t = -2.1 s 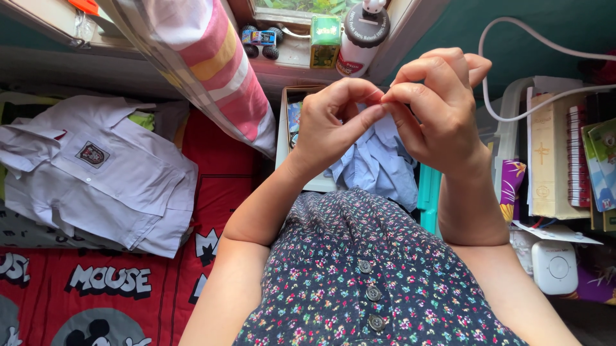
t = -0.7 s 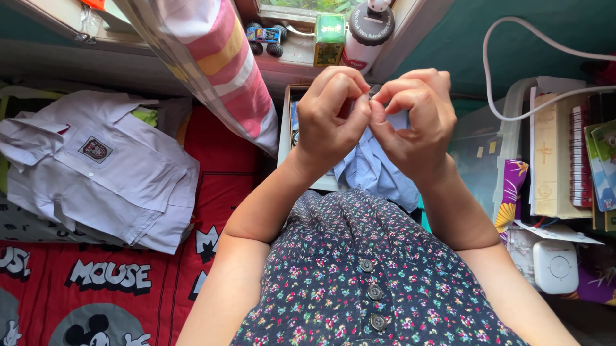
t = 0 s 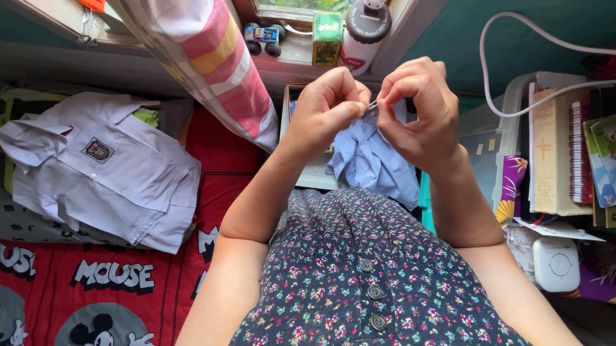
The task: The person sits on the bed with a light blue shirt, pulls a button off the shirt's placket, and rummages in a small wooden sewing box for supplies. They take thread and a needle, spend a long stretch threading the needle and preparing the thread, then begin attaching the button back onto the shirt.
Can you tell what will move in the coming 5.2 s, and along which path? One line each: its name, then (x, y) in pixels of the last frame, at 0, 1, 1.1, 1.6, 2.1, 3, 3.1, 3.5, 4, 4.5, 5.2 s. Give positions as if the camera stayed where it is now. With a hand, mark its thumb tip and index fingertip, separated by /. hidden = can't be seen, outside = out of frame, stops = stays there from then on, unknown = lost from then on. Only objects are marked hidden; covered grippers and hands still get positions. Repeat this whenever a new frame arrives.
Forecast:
sewing needle: (373, 102) (378, 106) (379, 103) (376, 109) (378, 113) (385, 117) (384, 118) (377, 116) stops
white thread: (372, 108) (376, 111) (376, 111) (375, 111) (364, 105) (383, 120) (382, 119) (376, 118) (376, 119) (375, 118) (380, 122)
left hand: (360, 107)/(351, 104) (367, 110)/(356, 107) (368, 111)/(357, 109) (368, 113)/(358, 111) (345, 101)/(337, 101) (376, 122)/(374, 113) (376, 121)/(374, 111) (368, 115)/(366, 109) (369, 115)/(369, 111) (367, 116)/(370, 112) (367, 120)/(367, 113)
right hand: (379, 100)/(392, 99) (381, 118)/(385, 110) (381, 112)/(386, 108) (378, 112)/(392, 113) (379, 119)/(398, 120) (389, 118)/(405, 117) (388, 118)/(404, 116) (383, 120)/(387, 115) (382, 118)/(386, 114) (381, 117)/(387, 112) (390, 135)/(393, 101)

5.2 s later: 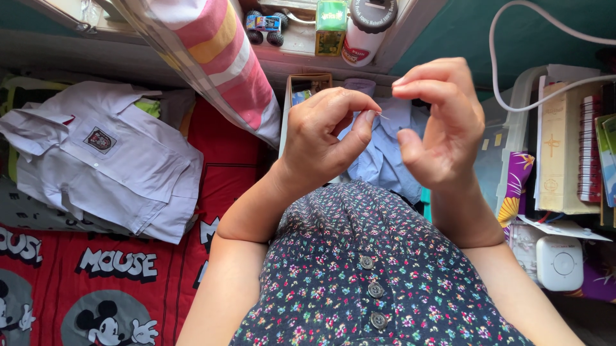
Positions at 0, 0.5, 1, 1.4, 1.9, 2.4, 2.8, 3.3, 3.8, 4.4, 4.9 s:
sewing needle: (382, 115) (380, 117) (378, 118) (400, 109) (426, 110) (419, 111) (399, 105) (402, 92) (404, 97) (390, 68) (389, 76)
white thread: (385, 117) (378, 118) (371, 118) (377, 111) (370, 105) (365, 108) (396, 112) (403, 100) (400, 106) (390, 97) (382, 91)
left hand: (370, 115)/(372, 108) (364, 116)/(360, 117) (357, 120)/(353, 120) (344, 112)/(346, 111) (305, 96)/(307, 99) (300, 102)/(306, 93) (384, 122)/(401, 106) (382, 104)/(394, 62) (391, 114)/(391, 106) (375, 91)/(382, 92) (375, 92)/(377, 89)
right hand: (395, 132)/(399, 96) (361, 122)/(370, 109) (373, 115)/(389, 114) (396, 106)/(408, 103) (425, 104)/(435, 104) (421, 103)/(431, 103) (406, 96)/(412, 94) (405, 102)/(413, 97) (407, 90)/(419, 88) (407, 101)/(426, 70) (387, 95)/(413, 94)

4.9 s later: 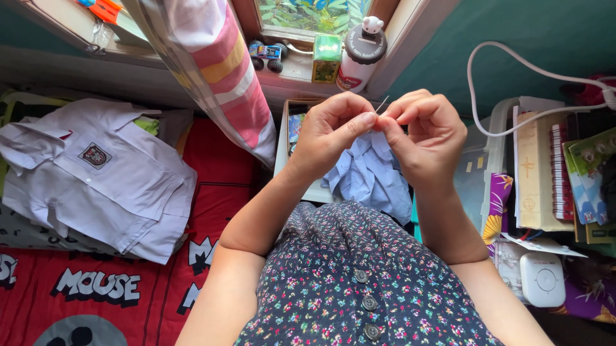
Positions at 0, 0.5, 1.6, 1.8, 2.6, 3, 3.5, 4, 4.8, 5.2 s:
sewing needle: (382, 103) (359, 103) (369, 124) (367, 128) (375, 119) (376, 118) (384, 124) (388, 123) stops
white thread: (376, 115) (364, 118) (367, 129) (366, 129) (372, 131) (370, 115) (359, 121) (383, 125) (388, 122) (389, 121)
left hand: (370, 116)/(372, 114) (358, 114)/(348, 121) (358, 128)/(347, 130) (359, 126)/(350, 127) (366, 121)/(360, 124) (356, 106)/(353, 111) (330, 117)/(328, 116) (375, 131)/(377, 121) (381, 122)/(381, 117) (382, 118)/(379, 111)
right hand: (380, 119)/(403, 119) (369, 125)/(388, 127) (375, 119)/(385, 119) (377, 128)/(376, 125) (379, 121)/(386, 120) (383, 123)/(386, 125) (388, 124)/(394, 124) (392, 125)/(398, 122) (393, 120)/(398, 117) (390, 119)/(399, 115)

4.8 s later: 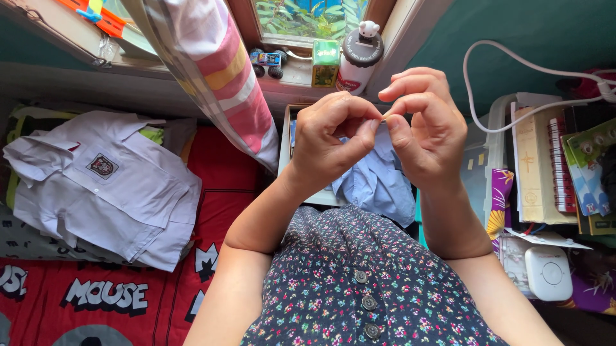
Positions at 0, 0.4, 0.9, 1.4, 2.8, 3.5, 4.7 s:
sewing needle: (383, 119) (382, 118) (385, 119) hidden hidden hidden (374, 130)
white thread: (381, 121) (382, 121) (385, 121) (386, 126) hidden hidden (380, 135)
left hand: (375, 122)/(374, 117) (376, 118)/(372, 111) (377, 120)/(377, 112) (378, 127)/(379, 117) (372, 129)/(368, 123) (373, 131)/(368, 127) (364, 126)/(361, 125)
right hand: (386, 119)/(391, 117) (383, 118)/(391, 114) (387, 119)/(392, 116) (387, 124)/(395, 120) (369, 131)/(380, 121) (373, 129)/(386, 122) (389, 142)/(396, 113)

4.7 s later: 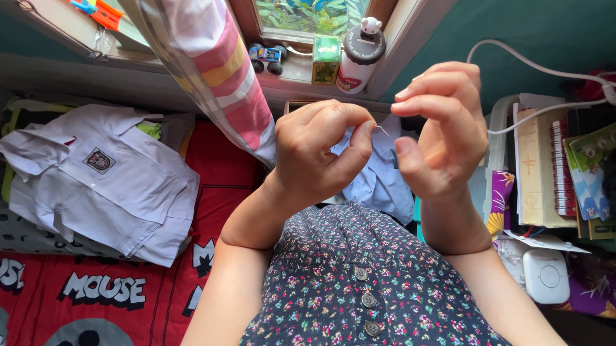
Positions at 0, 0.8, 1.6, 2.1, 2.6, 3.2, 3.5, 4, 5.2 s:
sewing needle: (376, 126) (378, 122) (387, 106) (382, 103) (377, 94) (372, 112) (376, 117) (374, 121) (373, 111)
white thread: (383, 131) (373, 125) (376, 113) (380, 111) (372, 117) (370, 120) (371, 126) (373, 124) (379, 115)
left hand: (367, 121)/(363, 121) (360, 123)/(353, 129) (374, 123)/(380, 117) (374, 113)/(375, 107) (369, 104)/(360, 100) (362, 111)/(353, 111) (363, 119)/(349, 121) (367, 121)/(354, 123) (360, 117)/(354, 118)
right hand: (392, 138)/(400, 108) (386, 119)/(395, 117) (396, 117)/(414, 99) (386, 114)/(406, 114) (372, 117)/(391, 121) (374, 110)/(394, 119) (382, 113)/(384, 117) (375, 125)/(382, 121) (386, 129)/(395, 130)

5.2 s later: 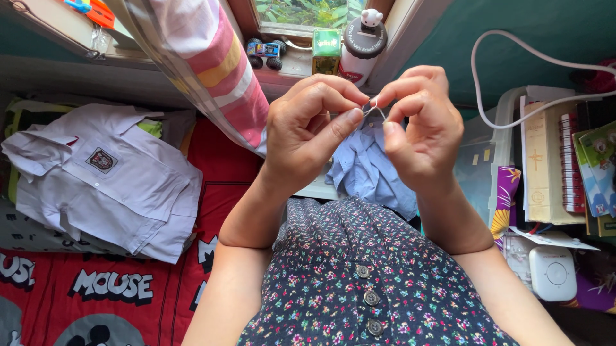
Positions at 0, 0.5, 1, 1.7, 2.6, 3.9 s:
sewing needle: (372, 107) (364, 115) (362, 118) (368, 119) (364, 118) (359, 128)
white thread: (378, 111) (363, 122) (354, 116) (361, 121) (360, 120) (359, 130)
left hand: (358, 113)/(351, 114) (355, 116)/(351, 114) (335, 113)/(332, 115) (352, 125)/(351, 118) (354, 123)/(352, 118) (351, 128)/(354, 124)
right hand: (385, 125)/(394, 126) (365, 138)/(393, 104) (369, 123)/(400, 105) (373, 124)/(394, 119) (369, 123)/(375, 115) (363, 132)/(368, 127)

